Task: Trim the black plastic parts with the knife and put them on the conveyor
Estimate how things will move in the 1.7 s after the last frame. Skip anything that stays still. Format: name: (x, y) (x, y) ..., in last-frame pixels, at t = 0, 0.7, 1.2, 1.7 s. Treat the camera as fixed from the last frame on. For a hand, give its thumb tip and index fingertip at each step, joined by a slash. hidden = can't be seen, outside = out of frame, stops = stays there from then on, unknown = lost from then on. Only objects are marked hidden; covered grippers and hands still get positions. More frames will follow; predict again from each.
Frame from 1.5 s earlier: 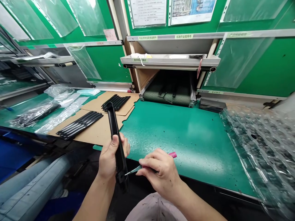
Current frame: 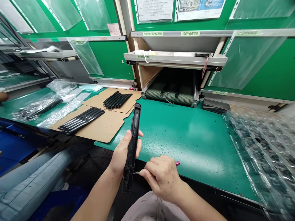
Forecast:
long black plastic part: (132, 147) (134, 146) (140, 144) (137, 149)
pink-handled craft knife: (157, 168) (164, 177) (173, 169) (159, 153)
left hand: (131, 131)/(143, 136) (135, 130)/(144, 138) (140, 134)/(148, 144) (132, 135)/(145, 140)
right hand: (141, 172)/(152, 179) (157, 163)/(154, 172) (165, 161)/(171, 173) (147, 153)/(151, 157)

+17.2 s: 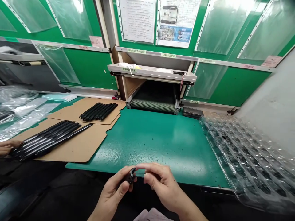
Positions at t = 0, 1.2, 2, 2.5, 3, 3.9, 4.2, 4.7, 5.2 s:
long black plastic part: (129, 178) (116, 175) (128, 169) (125, 156) (111, 154) (117, 159) (116, 159) (117, 162) (118, 163)
pink-handled craft knife: (152, 178) (147, 174) (151, 168) (140, 188) (140, 187) (140, 186) (139, 188) (137, 184) (146, 173)
left hand: (128, 182)/(135, 170) (124, 174)/(121, 166) (130, 171)/(134, 160) (126, 145)/(130, 142) (118, 143)/(116, 141) (126, 148)/(124, 146) (125, 148)/(122, 146) (116, 147)/(123, 147) (119, 149)/(123, 153)
right hand: (145, 175)/(136, 169) (138, 171)/(129, 164) (132, 178)/(130, 160) (131, 185)/(122, 176) unknown

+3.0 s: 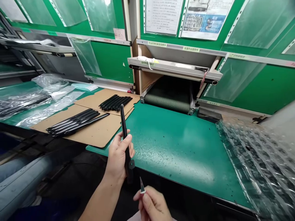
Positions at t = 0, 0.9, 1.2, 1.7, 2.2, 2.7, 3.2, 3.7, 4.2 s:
long black plastic part: (126, 144) (132, 150) (131, 150) (131, 153) (133, 155) (100, 164) (105, 167) (119, 146) (130, 155)
pink-handled craft knife: (152, 183) (151, 181) (150, 183) (150, 180) (158, 170) (159, 163) (161, 157) (153, 170) (149, 175)
left hand: (134, 135)/(131, 132) (141, 141)/(138, 138) (140, 141)/(137, 139) (131, 138)/(137, 140) (134, 141)/(138, 145) (128, 152)/(124, 154) (129, 156)/(121, 160) (119, 141)/(128, 147) (129, 139)/(135, 151)

